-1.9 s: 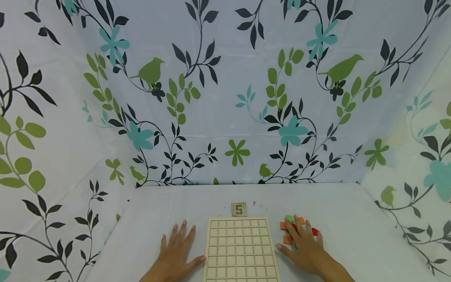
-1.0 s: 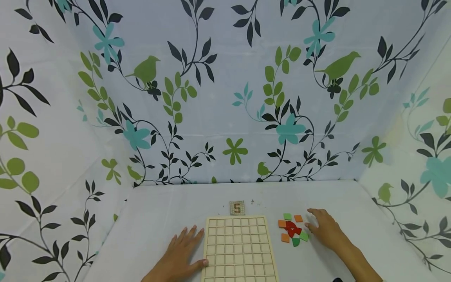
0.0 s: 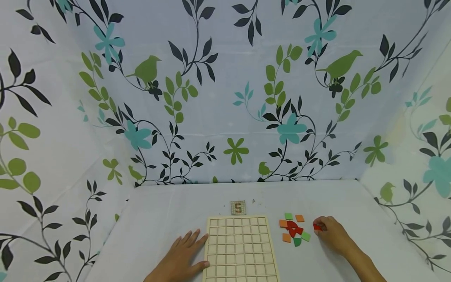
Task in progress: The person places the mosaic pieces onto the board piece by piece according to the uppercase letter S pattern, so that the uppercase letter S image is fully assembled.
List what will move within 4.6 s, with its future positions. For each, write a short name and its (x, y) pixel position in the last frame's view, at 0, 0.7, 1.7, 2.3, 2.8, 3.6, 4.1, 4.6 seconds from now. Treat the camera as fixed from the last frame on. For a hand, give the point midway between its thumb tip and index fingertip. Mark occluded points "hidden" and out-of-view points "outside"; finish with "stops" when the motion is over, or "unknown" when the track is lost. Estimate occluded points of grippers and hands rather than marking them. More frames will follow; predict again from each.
red quarter-circle tile: (317, 227) (305, 217) (249, 226) (246, 229) stops
right hand: (310, 226) (298, 219) (243, 227) (241, 231) (258, 220) (296, 216) stops

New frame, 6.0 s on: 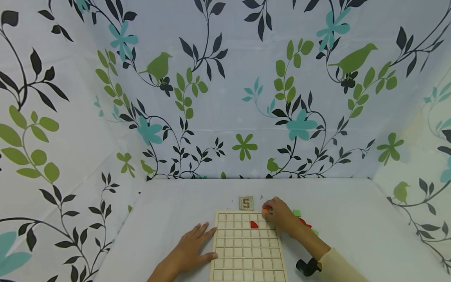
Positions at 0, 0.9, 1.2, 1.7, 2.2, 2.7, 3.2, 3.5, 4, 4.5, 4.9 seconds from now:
orange square tile: (266, 211) (245, 225) stops
red quarter-circle tile: (309, 226) (309, 226) (309, 226) (309, 226) (309, 226) (309, 226) (307, 225) (306, 227) (307, 227) (307, 227) (302, 219)
right hand: (259, 211) (240, 226) (240, 227) (241, 226) (276, 213) (297, 229) (297, 228) (299, 227) (300, 227) (300, 227) (295, 221)

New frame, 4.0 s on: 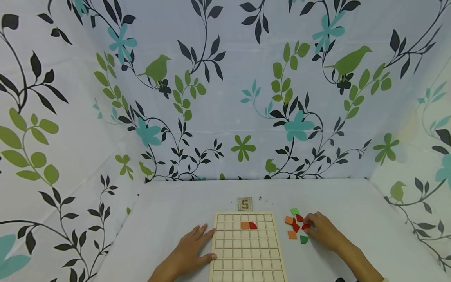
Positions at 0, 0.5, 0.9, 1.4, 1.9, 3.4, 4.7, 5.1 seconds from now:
red quarter-circle tile: (306, 226) (305, 226) (300, 219) (269, 212) (240, 219) (236, 225) stops
right hand: (299, 227) (299, 227) (294, 221) (265, 213) (236, 219) (237, 220) (279, 218) (278, 217)

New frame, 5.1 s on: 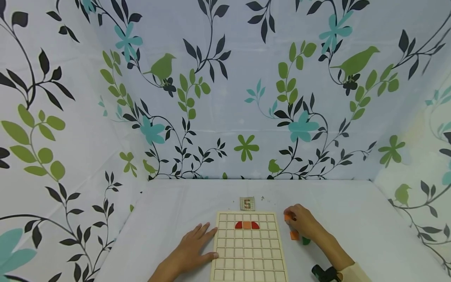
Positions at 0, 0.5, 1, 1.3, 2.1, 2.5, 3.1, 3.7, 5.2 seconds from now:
orange square tile: (288, 217) (285, 216) (283, 214) (270, 214) (237, 232) stops
right hand: (281, 217) (279, 215) (277, 214) (265, 214) (232, 234) (232, 234) (234, 234) (236, 232) (295, 219)

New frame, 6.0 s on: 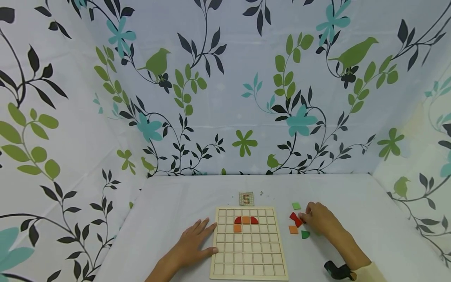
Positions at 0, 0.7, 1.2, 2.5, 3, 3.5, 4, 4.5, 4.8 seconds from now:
red quarter-circle tile: (303, 216) (308, 218) (311, 215) (292, 210) (251, 223) (237, 234) stops
right hand: (298, 217) (301, 219) (305, 216) (287, 212) (246, 225) (233, 238) stops

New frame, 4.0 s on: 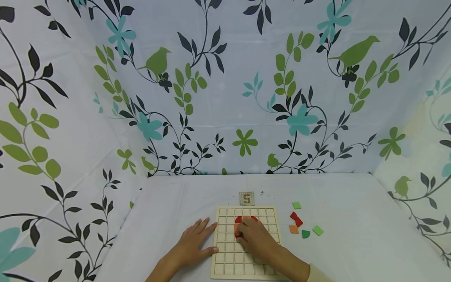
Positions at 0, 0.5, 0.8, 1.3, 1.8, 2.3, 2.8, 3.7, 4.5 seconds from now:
light green square tile: (297, 205) (297, 205) (297, 205) (297, 205) (297, 205) (298, 204) (296, 204) (275, 210) (248, 234)
right hand: (233, 238) (232, 234) (232, 235) (252, 220) (289, 201) (290, 204) (290, 204) (270, 210) (242, 237)

